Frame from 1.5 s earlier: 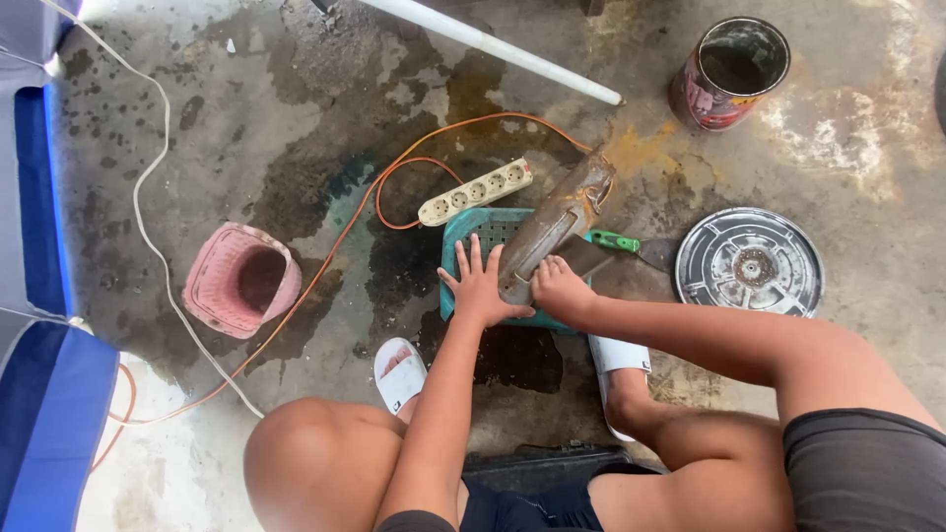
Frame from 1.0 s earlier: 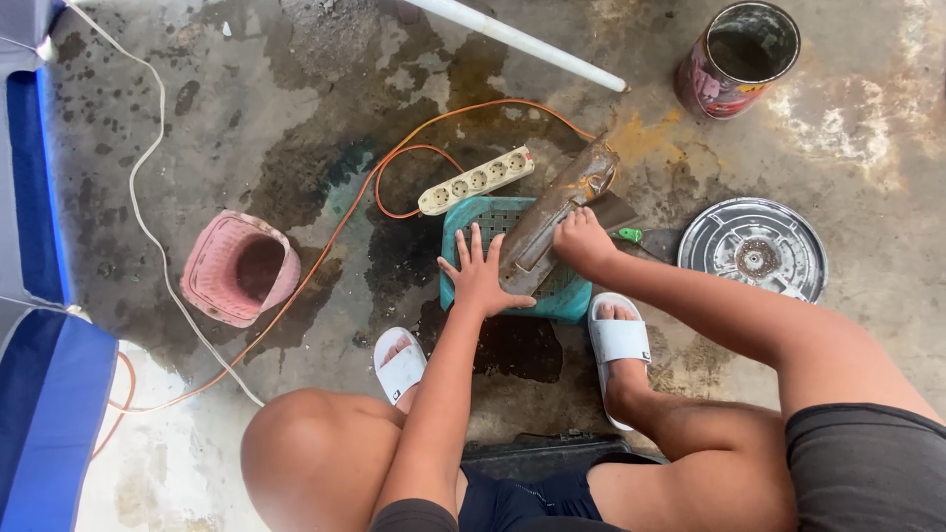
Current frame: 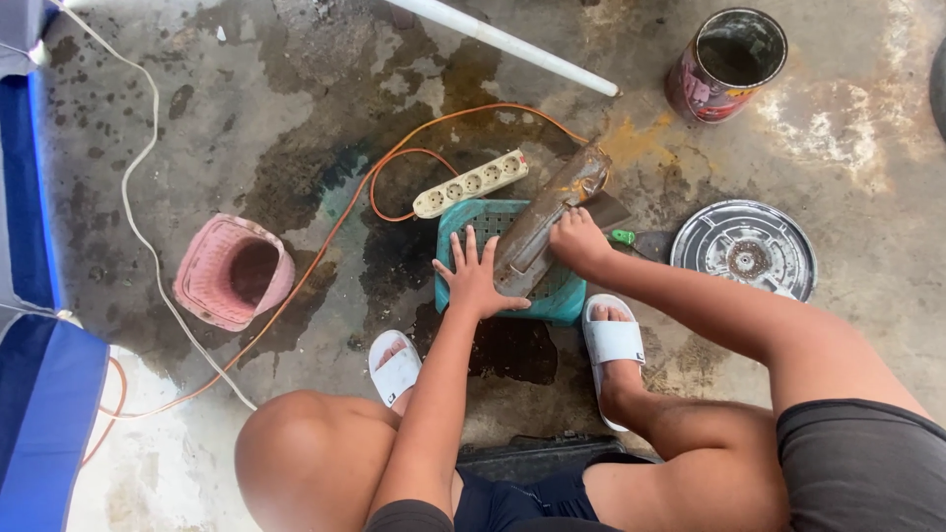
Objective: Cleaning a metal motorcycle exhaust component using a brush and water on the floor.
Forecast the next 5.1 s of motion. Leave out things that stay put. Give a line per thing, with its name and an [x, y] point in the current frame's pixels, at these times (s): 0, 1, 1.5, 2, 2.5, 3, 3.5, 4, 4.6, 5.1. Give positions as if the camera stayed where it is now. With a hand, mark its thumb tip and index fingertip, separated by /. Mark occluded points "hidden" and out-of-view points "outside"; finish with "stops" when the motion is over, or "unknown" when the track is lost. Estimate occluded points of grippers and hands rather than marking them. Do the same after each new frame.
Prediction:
dark sandpaper sheet: [603, 213] [617, 208] [592, 233] [601, 217] [581, 237] [597, 222] [582, 229] [589, 229] [595, 216] [571, 244]
right hand: [561, 229]/[562, 226] [571, 219]/[572, 212] [550, 249]/[550, 242] [562, 233]/[563, 230] [545, 263]/[547, 260] [561, 245]/[558, 243] [549, 256]/[548, 255] [551, 247]/[551, 249] [554, 239]/[558, 239] [538, 272]/[539, 270]

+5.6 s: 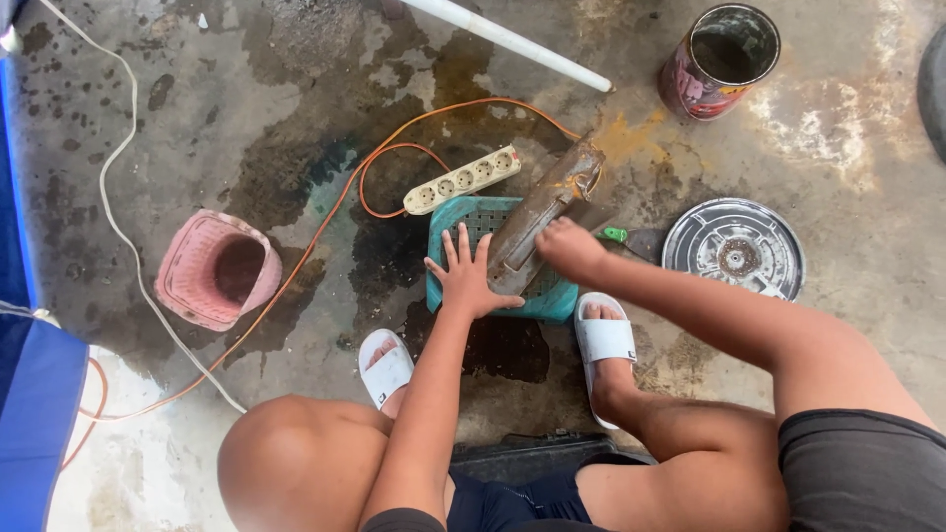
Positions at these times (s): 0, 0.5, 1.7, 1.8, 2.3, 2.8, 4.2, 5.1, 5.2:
dark sandpaper sheet: [588, 219] [554, 248] [590, 222] [552, 254] [586, 221] [582, 230] [564, 239] [585, 222] [556, 249]
right hand: [547, 244]/[545, 242] [526, 277]/[525, 276] [545, 245]/[546, 247] [517, 283]/[518, 285] [547, 246]/[546, 245] [540, 251]/[538, 251] [533, 265]/[524, 263] [540, 248]/[537, 249] [523, 274]/[519, 275]

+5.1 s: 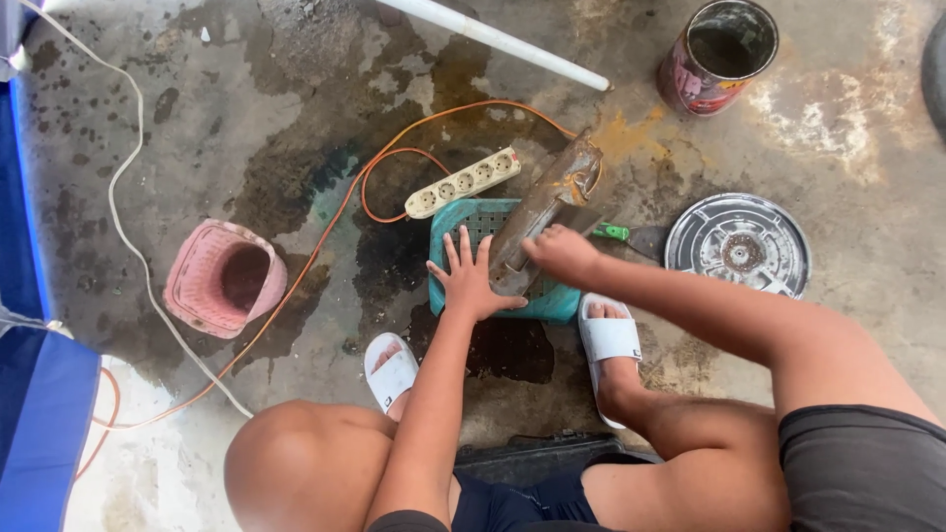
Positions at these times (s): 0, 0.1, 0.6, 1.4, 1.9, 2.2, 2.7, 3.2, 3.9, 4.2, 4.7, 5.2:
dark sandpaper sheet: [585, 223] [556, 250] [581, 221] [585, 227] [557, 246] [555, 247] [585, 212] [550, 241] [559, 224] [550, 236] [577, 217] [561, 244]
right hand: [541, 250]/[537, 250] [524, 276]/[520, 277] [539, 247]/[536, 246] [537, 249]/[535, 246] [521, 272]/[522, 271] [512, 285]/[517, 274] [537, 234]/[534, 228] [520, 273]/[514, 268] [527, 255]/[516, 250] [520, 268]/[510, 263] [525, 251]/[518, 241] [518, 271]/[503, 265]

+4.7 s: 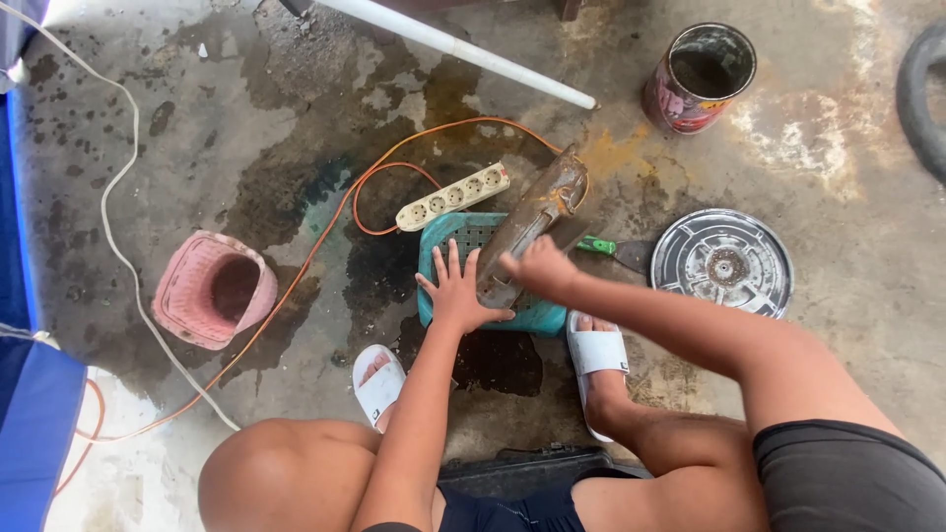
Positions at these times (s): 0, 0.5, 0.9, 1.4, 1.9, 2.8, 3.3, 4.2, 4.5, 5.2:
dark sandpaper sheet: [569, 233] [553, 260] [565, 245] [576, 238] [555, 260] [576, 229] [573, 237] [580, 226] [570, 241] [572, 242]
right hand: [518, 267]/[511, 256] [511, 287]/[497, 280] [522, 271]/[511, 263] [522, 261]/[516, 251] [504, 296]/[495, 286] [534, 254]/[523, 249] [526, 262]/[519, 258] [535, 246]/[522, 240] [525, 263]/[512, 260] [528, 263]/[512, 259]

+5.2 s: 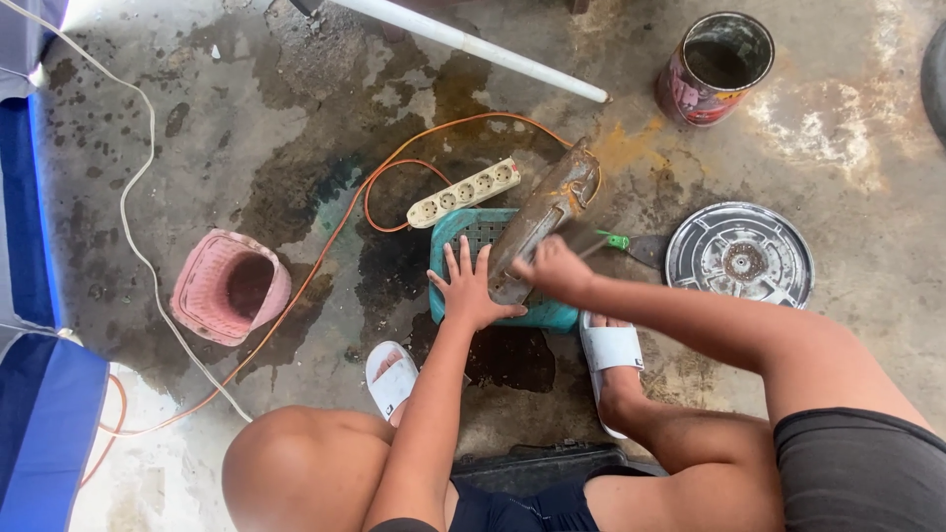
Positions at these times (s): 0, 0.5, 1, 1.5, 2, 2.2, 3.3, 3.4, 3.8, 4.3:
dark sandpaper sheet: [582, 239] [600, 220] [575, 256] [600, 217] [583, 248] [596, 220] [591, 232] [579, 251] [583, 238] [591, 225]
right hand: [538, 261]/[522, 257] [548, 235]/[536, 227] [528, 276]/[515, 269] [552, 230]/[542, 225] [532, 268]/[523, 261] [544, 240]/[535, 232] [540, 247]/[533, 244] [530, 269]/[525, 264] [537, 260]/[528, 252] [543, 244]/[533, 238]

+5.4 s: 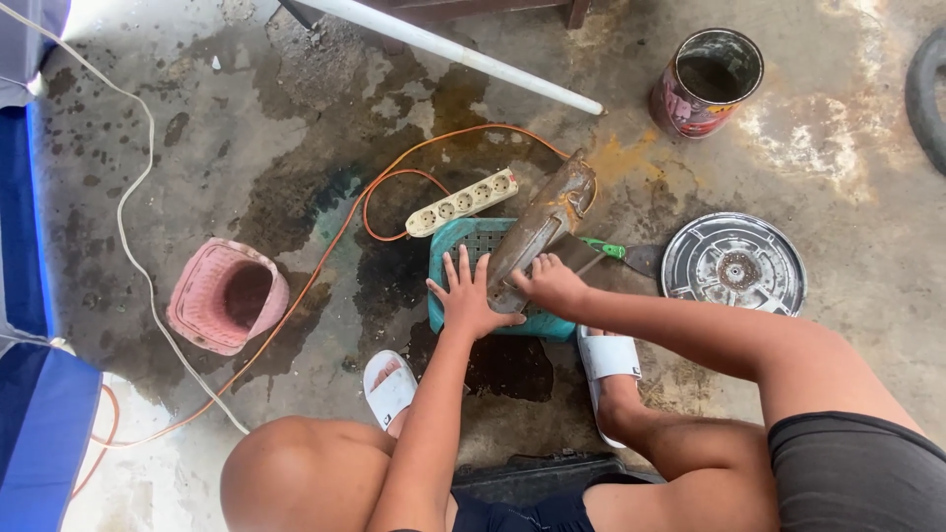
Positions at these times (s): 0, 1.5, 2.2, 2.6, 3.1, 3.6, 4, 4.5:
dark sandpaper sheet: [573, 257] [597, 222] [591, 232] [579, 256] [594, 227] [569, 256] [563, 252] [591, 229]
right hand: [529, 274]/[522, 269] [545, 238]/[536, 228] [543, 247]/[529, 237] [527, 274]/[511, 264] [549, 243]/[534, 232] [529, 282]/[511, 273] [525, 280]/[517, 276] [554, 258]/[542, 249]

